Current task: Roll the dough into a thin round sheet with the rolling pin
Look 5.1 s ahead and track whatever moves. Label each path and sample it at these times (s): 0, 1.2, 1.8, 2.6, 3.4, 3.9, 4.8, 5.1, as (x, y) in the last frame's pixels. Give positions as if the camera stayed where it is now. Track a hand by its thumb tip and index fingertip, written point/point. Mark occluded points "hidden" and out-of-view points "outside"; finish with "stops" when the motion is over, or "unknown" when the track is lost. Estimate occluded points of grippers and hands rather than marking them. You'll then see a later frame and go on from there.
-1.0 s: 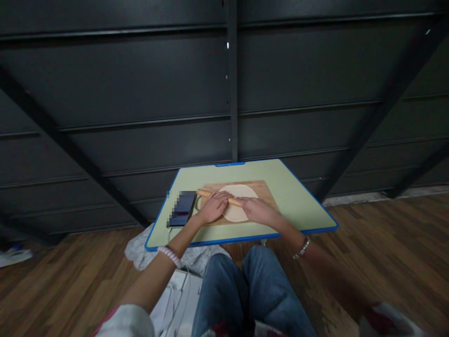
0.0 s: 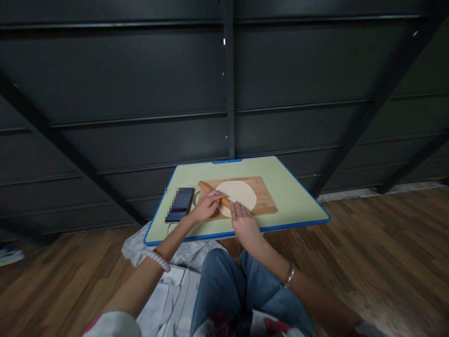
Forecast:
wooden rolling pin: (224, 201) (226, 206) (238, 207) (230, 194) (223, 186) (228, 189) (236, 201) (236, 194)
left hand: (219, 200)/(228, 197) (215, 211)/(222, 198) (225, 218)/(224, 203) (221, 191)/(213, 186) (209, 180)/(208, 175) (221, 186)/(214, 181) (225, 208)/(221, 196) (233, 192)/(224, 184)
right hand: (237, 216)/(231, 203) (239, 214)/(227, 203) (267, 208)/(254, 204) (237, 177)/(233, 174) (224, 163)/(225, 166) (234, 175)/(233, 173) (250, 213)/(248, 198) (246, 196)/(250, 183)

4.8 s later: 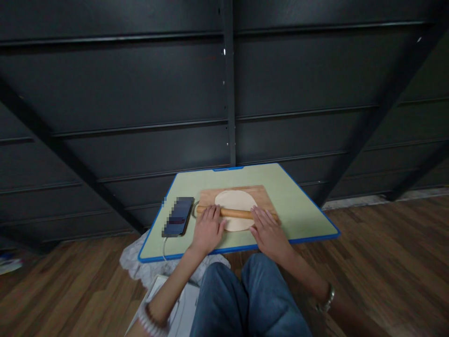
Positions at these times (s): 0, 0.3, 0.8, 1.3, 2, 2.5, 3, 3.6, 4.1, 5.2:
wooden rolling pin: (236, 213) (237, 204) (237, 198) (235, 193) (235, 203) (238, 214) (237, 218) (240, 209) (238, 198) (235, 213)
left hand: (225, 220)/(221, 207) (233, 203)/(224, 193) (234, 188)/(230, 190) (231, 179)/(230, 177) (232, 202)/(233, 195) (230, 220)/(232, 208) (227, 224)/(232, 212) (239, 209)/(241, 199) (241, 189)/(238, 183) (232, 224)/(235, 207)
right hand: (251, 227)/(249, 210) (247, 207)/(251, 193) (246, 187)/(247, 183) (244, 179)/(244, 178) (249, 202)/(246, 194) (258, 227)/(248, 214) (263, 235)/(255, 221) (254, 211)/(260, 198) (248, 182)/(249, 178) (252, 209)/(247, 203)

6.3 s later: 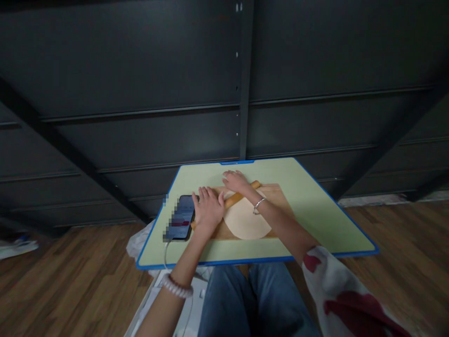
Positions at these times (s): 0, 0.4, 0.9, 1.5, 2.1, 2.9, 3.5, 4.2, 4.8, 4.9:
wooden rolling pin: (229, 203) (227, 199) (230, 207) (234, 233) (288, 220) (332, 279) (329, 273) (257, 220) (251, 209) (250, 206)
round sheet of dough: (248, 213) (248, 213) (248, 213) (248, 213) (248, 213) (254, 183) (251, 196) (247, 211) stops
left hand: (222, 194)/(209, 189) (217, 187)/(214, 183) (221, 202)/(220, 193) (229, 273)/(241, 251) (261, 240)/(262, 215) (263, 159)/(261, 170) unknown
right hand: (223, 180)/(222, 176) (221, 176)/(219, 177) (221, 194)/(219, 192) (235, 239)/(226, 229) (291, 227)/(283, 216) (337, 275)/(319, 274) (330, 272)/(313, 265) (256, 227)/(248, 217) (249, 206)/(243, 196) (248, 199)/(244, 190)

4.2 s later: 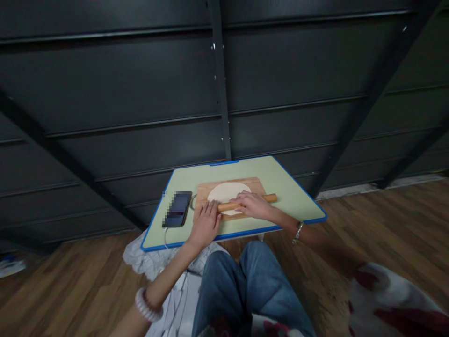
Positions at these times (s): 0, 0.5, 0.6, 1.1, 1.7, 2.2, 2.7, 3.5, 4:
wooden rolling pin: (238, 204) (234, 198) (233, 196) (231, 187) (233, 190) (235, 205) (236, 207) (229, 198) (236, 204)
left hand: (219, 215)/(219, 204) (217, 193)/(213, 189) (216, 188)/(212, 185) (216, 172)/(214, 174) (222, 181)/(223, 176) (229, 216)/(227, 200) (234, 226)/(228, 206) (235, 207)/(223, 194) (233, 208)/(222, 200)
right hand: (237, 209)/(231, 203) (231, 195)/(228, 188) (231, 190)/(229, 184) (232, 168)/(235, 170) (230, 176)/(233, 173) (236, 209)/(239, 194) (253, 209)/(250, 196) (228, 178)/(227, 174) (258, 204)/(255, 192)

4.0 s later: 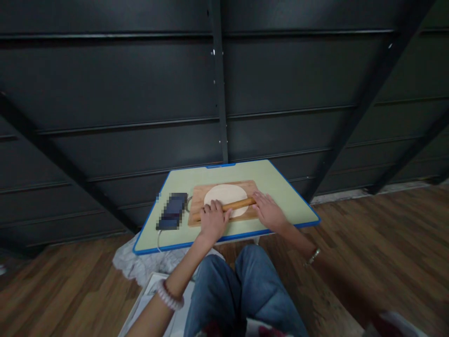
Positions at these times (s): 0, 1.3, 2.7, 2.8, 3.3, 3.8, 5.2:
wooden rolling pin: (232, 206) (226, 189) (227, 197) (227, 199) (226, 205) (226, 196) (225, 189)
left hand: (229, 210)/(218, 202) (223, 178)/(216, 186) (226, 201)/(220, 191) (226, 205)/(221, 194) (226, 217)/(221, 202) (225, 195)/(216, 185) (219, 180)/(218, 180)
right hand: (254, 206)/(251, 195) (228, 175)/(231, 175) (231, 198)/(227, 193) (232, 202)/(227, 195) (235, 204)/(229, 203) (226, 191)/(225, 185) (226, 176)/(227, 177)

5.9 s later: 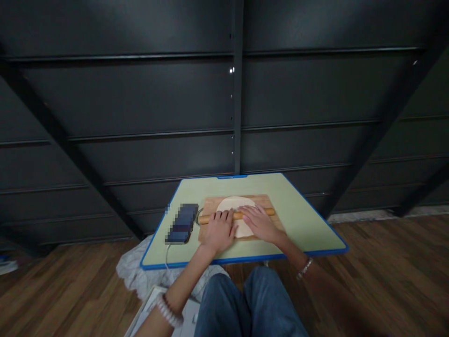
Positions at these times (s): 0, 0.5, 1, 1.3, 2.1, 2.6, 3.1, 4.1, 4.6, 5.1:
wooden rolling pin: (237, 215) (234, 218) (225, 208) (221, 205) (226, 214) (237, 216) (242, 217) (254, 201) (253, 202) (246, 207)
left hand: (237, 225)/(234, 211) (242, 229)/(233, 213) (230, 211)/(221, 201) (219, 205)/(212, 197) (242, 223)/(229, 205) (252, 239)/(244, 218) (238, 228)/(232, 213) (256, 192)/(256, 188) (254, 194)/(256, 190) (243, 206)/(248, 199)
right hand: (244, 217)/(238, 210) (243, 203)/(242, 195) (219, 187)/(218, 185) (213, 179)/(211, 180) (231, 194)/(229, 192) (254, 213)/(251, 208) (247, 225)/(248, 212) (258, 197)/(257, 195) (256, 198)/(254, 195) (244, 208)/(248, 200)

